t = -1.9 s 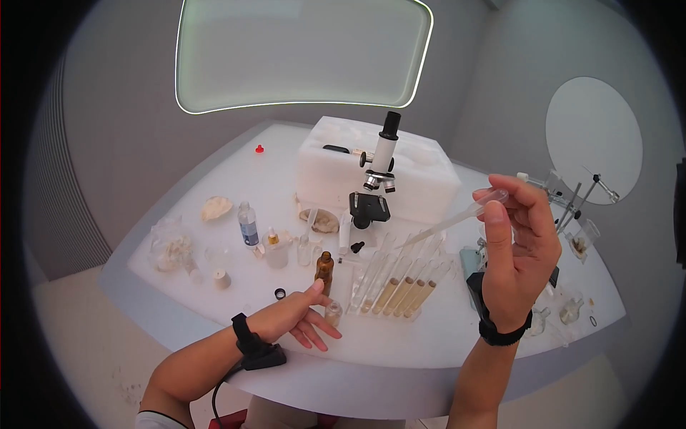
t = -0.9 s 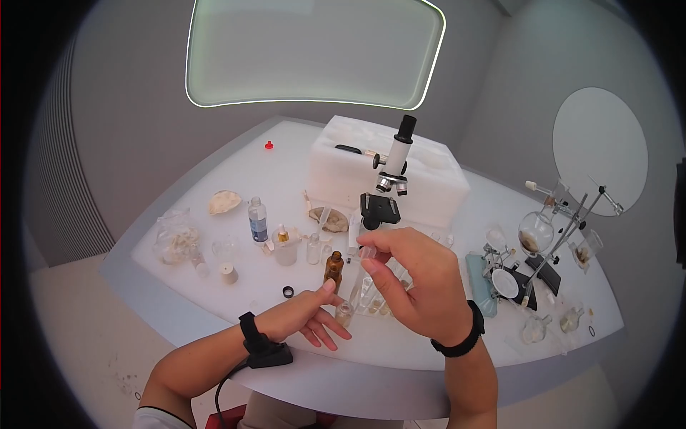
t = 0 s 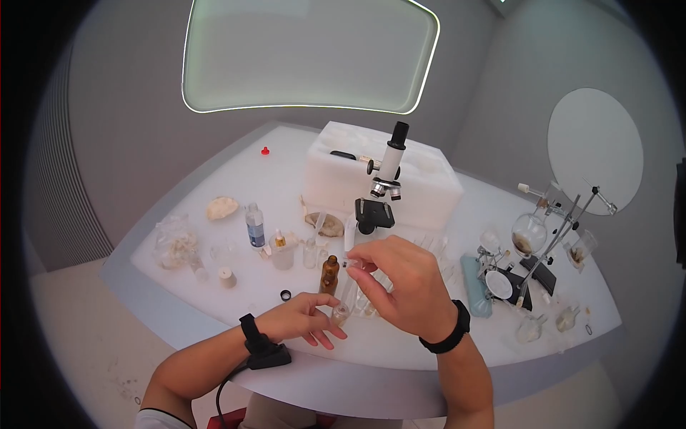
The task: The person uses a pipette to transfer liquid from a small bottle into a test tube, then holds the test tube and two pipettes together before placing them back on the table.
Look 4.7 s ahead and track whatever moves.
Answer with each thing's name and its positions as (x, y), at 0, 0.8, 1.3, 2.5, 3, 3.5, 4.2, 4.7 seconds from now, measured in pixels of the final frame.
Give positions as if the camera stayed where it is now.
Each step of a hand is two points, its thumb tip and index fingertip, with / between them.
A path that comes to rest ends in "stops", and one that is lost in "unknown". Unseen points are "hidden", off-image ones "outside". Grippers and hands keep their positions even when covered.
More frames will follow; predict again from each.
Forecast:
clear plastic pipette: (348, 285) (380, 291) (419, 302) (412, 305) (416, 308) (419, 309) (425, 312) (433, 313)
left hand: (334, 323)/(341, 315) (342, 328)/(344, 321) (339, 326)/(340, 315) (323, 286)/(312, 303) (322, 289)/(302, 309) (321, 290)/(311, 302) (315, 291)/(309, 301) (315, 295)/(308, 304)
right hand: (357, 271)/(359, 259) (404, 280)/(410, 274) (463, 292)/(464, 288) (457, 302)/(454, 301) (459, 306)/(458, 304) (459, 307)/(457, 306) (454, 304)/(452, 305) (462, 303)/(457, 307)

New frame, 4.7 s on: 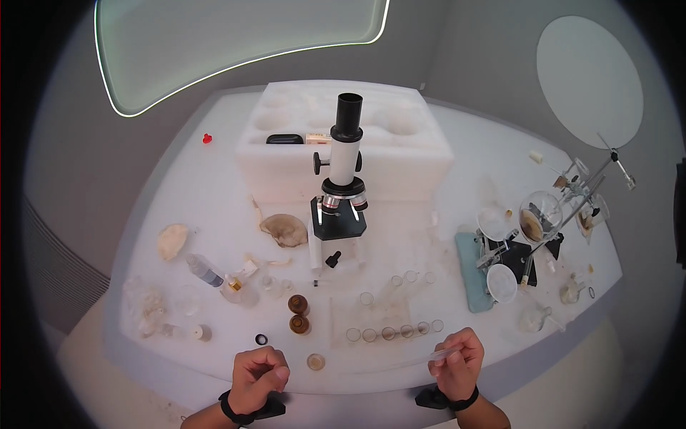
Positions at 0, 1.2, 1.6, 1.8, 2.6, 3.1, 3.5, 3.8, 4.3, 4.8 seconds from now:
clear plastic pipette: (420, 359) (421, 359) (415, 370) (412, 371) (413, 361) (417, 362) (415, 366) (412, 359) stops
left hand: (284, 370)/(280, 378) (260, 359)/(262, 365) (256, 362)/(260, 365) (263, 366)/(265, 368) (262, 354)/(265, 359) (246, 349)/(255, 348) (257, 360)/(263, 359) (286, 374)/(283, 360) (368, 360)/(360, 338) (368, 348)/(359, 334)
right hand: (454, 351)/(449, 346) (465, 340)/(458, 346) (461, 350)/(454, 354) (461, 352)/(454, 354) (460, 348)/(455, 349) (463, 343)/(455, 344) (463, 353)/(455, 352) (463, 344)/(457, 345) stops

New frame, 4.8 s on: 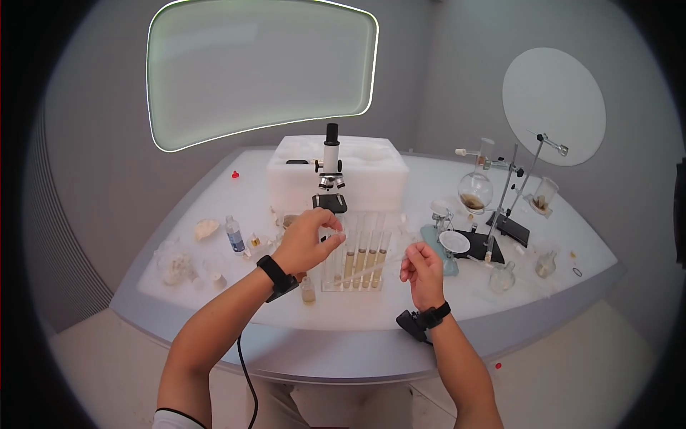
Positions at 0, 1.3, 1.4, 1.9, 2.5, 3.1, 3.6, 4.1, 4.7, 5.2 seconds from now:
clear plastic pipette: (374, 267) (378, 264) (376, 263) (370, 254) (373, 255) (376, 256) (378, 257) (380, 252) (388, 234) (383, 256)
glass test tube with a little liquid: (339, 261) (275, 275) (276, 276) (282, 278) (293, 278) (311, 292) (317, 292) (295, 282) (303, 286) (305, 289)
left hand: (340, 237)/(335, 229) (263, 252)/(259, 250) (266, 255)/(261, 252) (282, 274)/(283, 276) (306, 291)/(300, 285) (327, 300)/(319, 300) (331, 303)/(331, 290) (305, 282)/(309, 278) (297, 277)/(300, 289) (300, 283)/(300, 296)
right hand: (411, 247)/(408, 253) (413, 247)/(409, 251) (413, 247)/(408, 251) (398, 260)/(398, 258) (392, 261)/(392, 260) unknown

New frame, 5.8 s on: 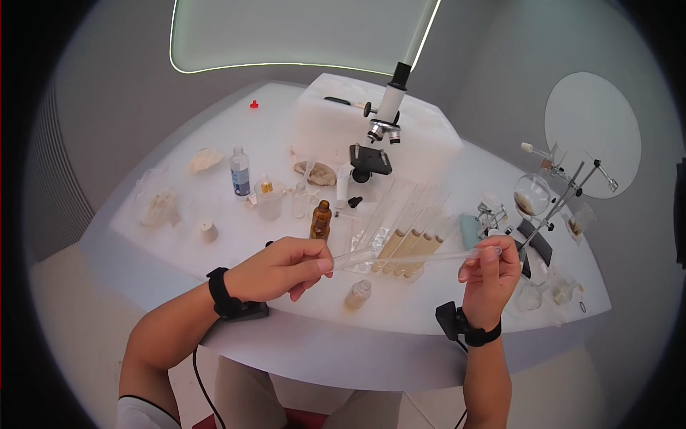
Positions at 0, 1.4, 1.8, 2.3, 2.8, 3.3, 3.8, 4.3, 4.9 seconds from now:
clear plastic pipette: (437, 256) (403, 263) (390, 271) (379, 278) (381, 280) (379, 272) (369, 279) (369, 278) (440, 252)
glass test tube with a little liquid: (325, 265) (332, 270) (340, 275) (343, 278) (347, 279) (344, 275) (343, 279) (342, 279) (337, 269)
left hand: (329, 262)/(326, 280) (330, 267)/(333, 280) (326, 270)/(335, 276) (306, 257)/(328, 275) (314, 273)/(331, 276) (322, 265)/(329, 277) (324, 272)/(331, 278) stops
right hand: (488, 247)/(482, 247) (446, 265)/(443, 251) (436, 267)/(431, 263) (424, 272)/(421, 280) (424, 277)/(429, 292) (421, 274)/(421, 268) (409, 281)/(407, 276) (409, 282)/(407, 273) (509, 240)/(495, 236)

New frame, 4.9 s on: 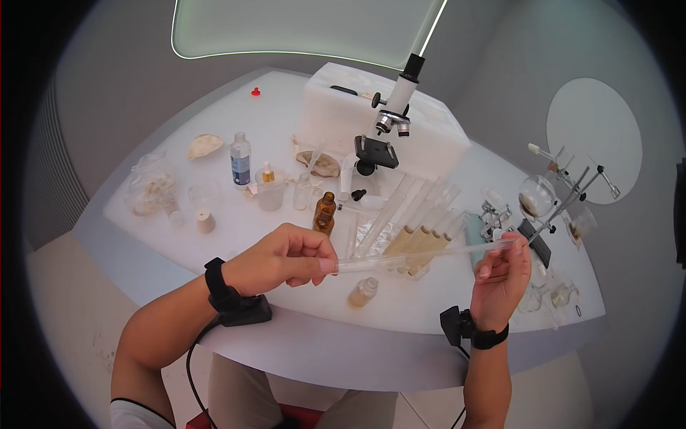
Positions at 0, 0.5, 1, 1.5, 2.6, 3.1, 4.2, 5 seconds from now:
clear plastic pipette: (450, 251) (451, 258) (436, 263) (434, 266) (441, 270) (451, 267) (466, 251) (390, 264)
glass test tube with a little liquid: (345, 266) (342, 260) (338, 255) (337, 253) (335, 257) (332, 254) (341, 269) (351, 263)
right hand: (520, 241)/(506, 237) (511, 240)/(498, 240) (491, 244)/(480, 244) (484, 251)/(476, 251) (474, 265)/(475, 258) (475, 264)/(477, 257) (525, 243)/(513, 241) (435, 270)/(434, 261)

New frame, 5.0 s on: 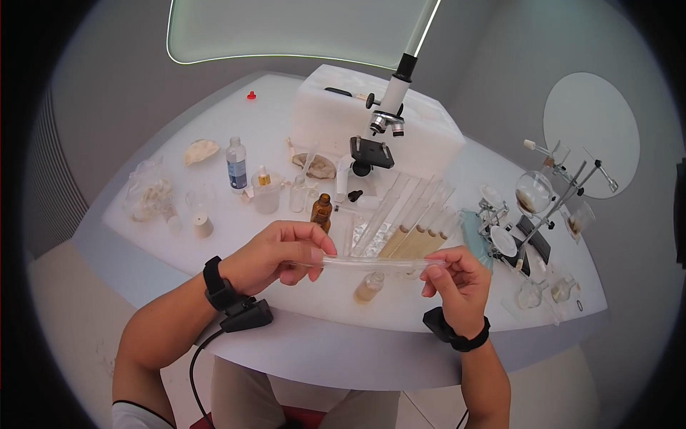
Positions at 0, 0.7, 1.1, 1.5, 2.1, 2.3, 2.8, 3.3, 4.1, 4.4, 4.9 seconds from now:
clear plastic pipette: (386, 264) (378, 268) (376, 271) (376, 270) (404, 260) (437, 252) (464, 247) (439, 254) (432, 261) (445, 257) (455, 243)
glass test tube with a little liquid: (346, 264) (346, 267) (347, 269) (346, 269) (342, 264) (341, 261) (344, 250) stops
left hand: (320, 254)/(331, 257) (319, 253)/(329, 263) (322, 260)/(331, 265) (321, 260)/(330, 265) (328, 262)/(330, 270) (328, 260)/(328, 271) (321, 249)/(321, 262) (318, 245)/(317, 260) (319, 247)/(319, 259) (319, 244)/(320, 261) (318, 237)/(319, 259)
right hand: (431, 269)/(429, 259) (426, 272)/(425, 271) (421, 277)/(419, 276) (419, 279)/(420, 274) (450, 260)/(447, 247) (493, 240)/(483, 234) (531, 233)/(520, 230) (489, 237)/(482, 235) (481, 243)/(477, 246) (498, 241)/(491, 244) (521, 235)/(511, 234)

